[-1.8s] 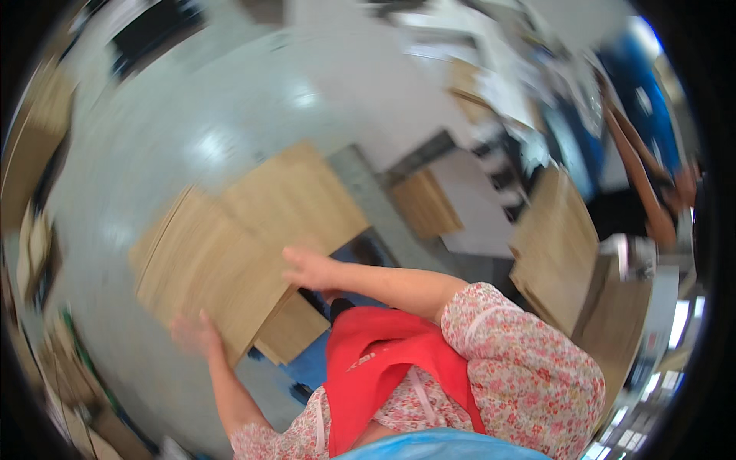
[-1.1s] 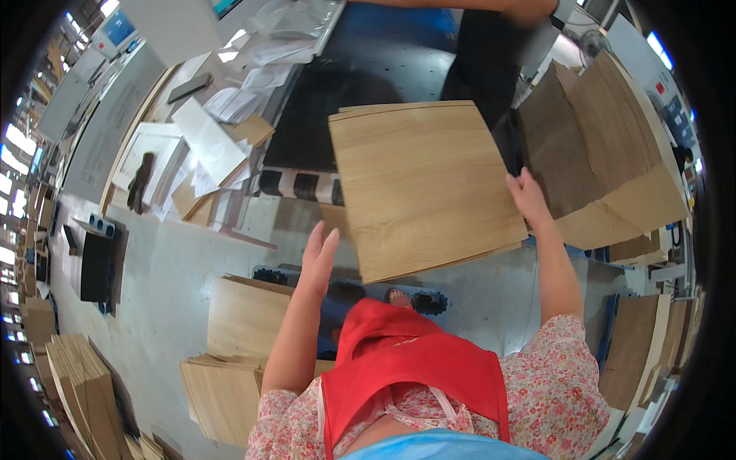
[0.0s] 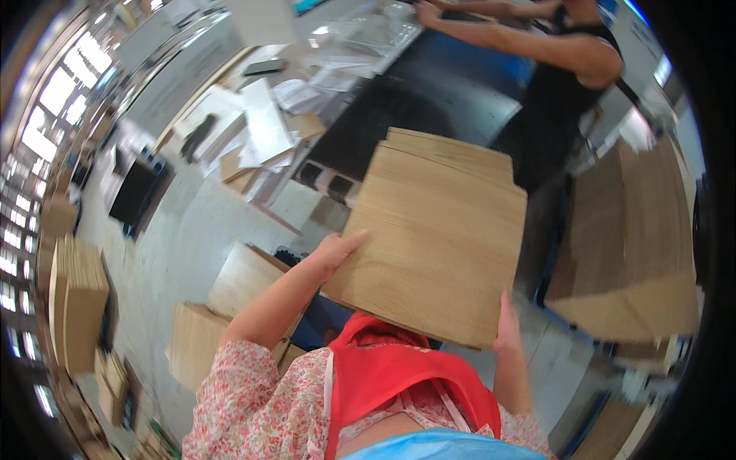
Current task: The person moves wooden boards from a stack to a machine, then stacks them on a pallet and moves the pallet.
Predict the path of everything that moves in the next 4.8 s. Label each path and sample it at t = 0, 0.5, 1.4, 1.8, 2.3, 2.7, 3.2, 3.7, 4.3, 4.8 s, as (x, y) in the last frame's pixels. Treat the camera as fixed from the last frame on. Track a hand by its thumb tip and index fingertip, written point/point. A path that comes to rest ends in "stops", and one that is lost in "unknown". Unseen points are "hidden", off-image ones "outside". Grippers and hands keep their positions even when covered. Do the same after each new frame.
bunch of square wooden boards: (430, 244) (355, 253) (180, 365) (187, 350) stops
bunch of square wooden boards: hidden hidden hidden (412, 214) (412, 214) (450, 229) (426, 234) (414, 271) (340, 288) (227, 344)
left hand: (369, 234)/(366, 245) (311, 289)/(304, 279) (205, 399)/(214, 401) (214, 381)/(201, 392) (222, 358)/(199, 354) (343, 238)/(343, 236) (350, 214)/(352, 223) (327, 253)/(334, 261) (290, 339)/(284, 324) (241, 390)/(246, 387)
right hand: (505, 294)/(492, 293) (471, 300)/(483, 292) (219, 311)/(225, 304) (227, 327)/(239, 315) (308, 310)/(313, 304) (514, 253)/(529, 258) (467, 269)/(462, 277) (454, 302)/(454, 299) (442, 322)/(450, 298) (277, 298)/(278, 289)

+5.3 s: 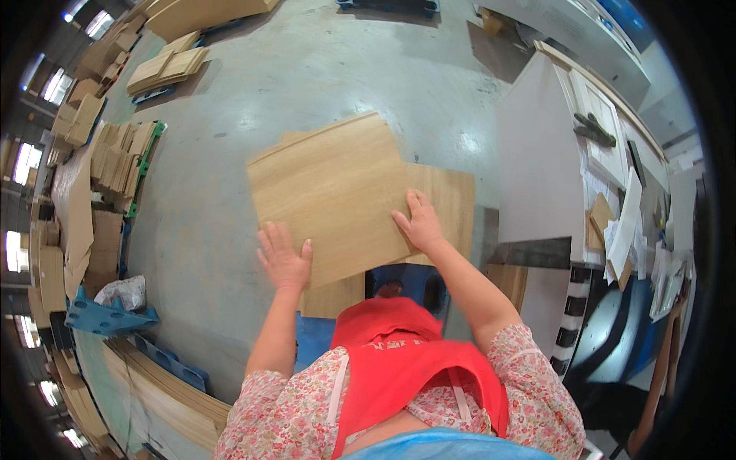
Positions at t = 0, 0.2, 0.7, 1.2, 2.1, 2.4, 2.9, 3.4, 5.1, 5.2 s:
bunch of square wooden boards: (333, 199) (364, 189) (364, 189) hidden hidden hidden hidden hidden hidden hidden
wooden board with drilled holes: hidden hidden hidden hidden hidden hidden hidden (663, 385) (661, 364) (663, 364)
left hand: (302, 243)/(275, 227) (322, 226)/(300, 206) (353, 240)/(350, 214) (483, 393)/(493, 391) (503, 459)/(505, 457) outside/(520, 458) (552, 452)/(555, 447) (610, 425)/(616, 420) (647, 370)/(647, 365) (654, 372)/(655, 367)
right hand: (402, 210)/(414, 191) (410, 205)/(418, 190) (428, 318)/(433, 304) (427, 418)/(423, 411) outside outside (560, 445)/(562, 444) (590, 428)/(589, 427) (649, 374)/(651, 372) (653, 371)/(656, 369)

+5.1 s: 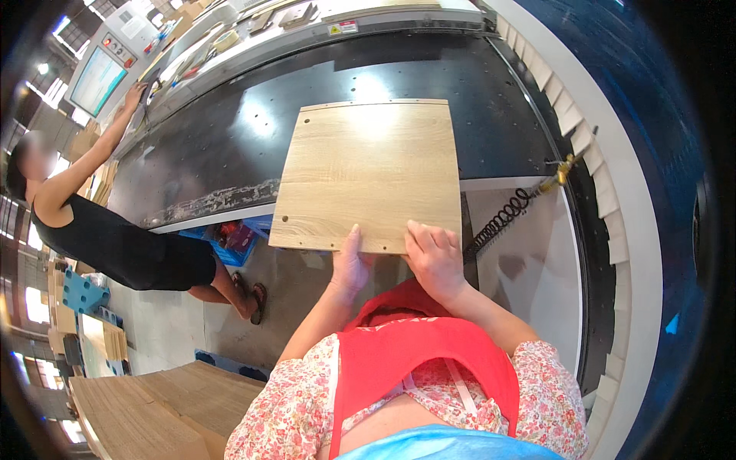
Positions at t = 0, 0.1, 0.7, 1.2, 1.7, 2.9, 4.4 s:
wooden board with drilled holes: (370, 172) (361, 164) (465, 123) (414, 142) (349, 182) outside outside
left hand: (354, 229)/(362, 217) (361, 215)/(367, 199) (492, 163)/(458, 80) (413, 146)/(397, 119) (395, 209)/(435, 206) outside (266, 429)/(253, 433)
right hand: (413, 249)/(412, 238) (423, 230)/(424, 213) (439, 223)/(462, 191) (504, 251)/(457, 229) (536, 151)/(569, 92) (244, 420)/(235, 417) (319, 352)/(321, 351)

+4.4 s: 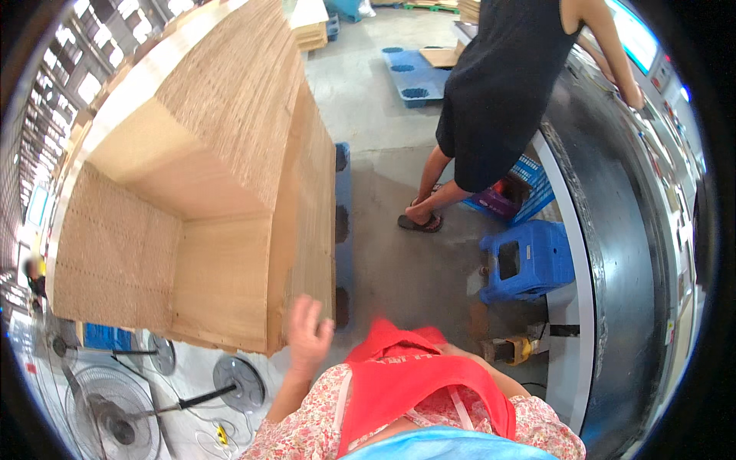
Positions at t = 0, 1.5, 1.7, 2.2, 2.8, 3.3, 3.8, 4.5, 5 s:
left hand: (328, 325)/(314, 307) (288, 266)/(266, 242) (292, 262)/(268, 238) (288, 262)/(267, 239) (286, 263)/(266, 240) (296, 271)/(283, 245) (344, 191)/(340, 184) (348, 83)/(345, 84) (336, 46)/(334, 47)
right hand: (426, 353)/(422, 350) (472, 384)/(470, 382) (470, 382)/(468, 380) (462, 381)/(461, 380) (463, 371)/(463, 371) (454, 332)/(456, 333) (401, 205)/(402, 205) (374, 94)/(374, 97) (387, 69)/(388, 70)

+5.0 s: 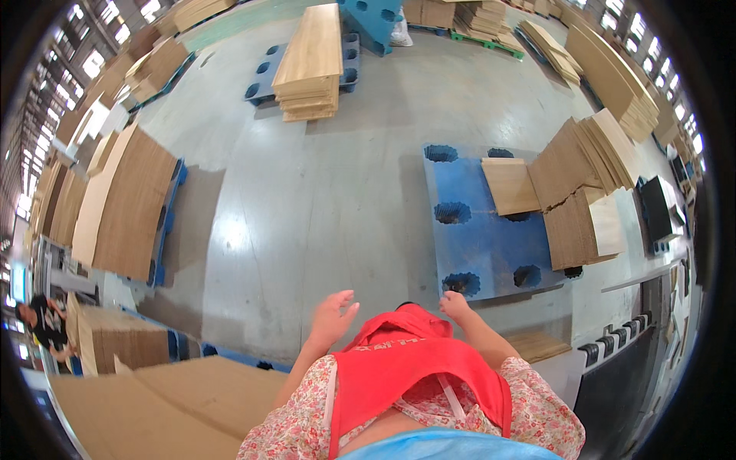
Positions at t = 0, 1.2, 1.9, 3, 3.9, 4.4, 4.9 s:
blue plastic pallet: (371, 20) (371, 20) (371, 20) outside (366, 11) (386, 12) (415, 10)
left hand: (355, 306)/(349, 291) (369, 71)/(370, 71) (374, 33)/(373, 35) outside/(357, 0) outside outside outside
right hand: (439, 300)/(441, 303) (427, 122)/(427, 127) (418, 19)/(419, 23) outside outside outside (463, 6)/(462, 1)

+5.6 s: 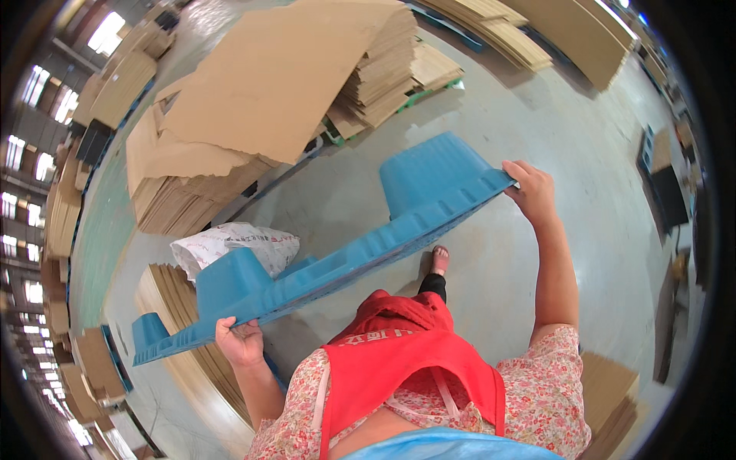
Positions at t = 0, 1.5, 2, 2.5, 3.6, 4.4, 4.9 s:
blue plastic pallet: (339, 262) (353, 104) (366, 88) (332, 112) (288, 138) stops
left hand: (231, 319)/(228, 300) (329, 88)/(328, 84) (343, 43)/(343, 42) (323, 26)/(328, 32) (360, 302)/(361, 300) (433, 341)/(433, 334) (420, 439)/(422, 433)
right hand: (508, 186)/(505, 166) (465, 14)/(459, 4) (478, 9)/outside (456, 1)/outside (313, 185)/(318, 185) (280, 359)/(282, 354) (307, 399)/(307, 394)

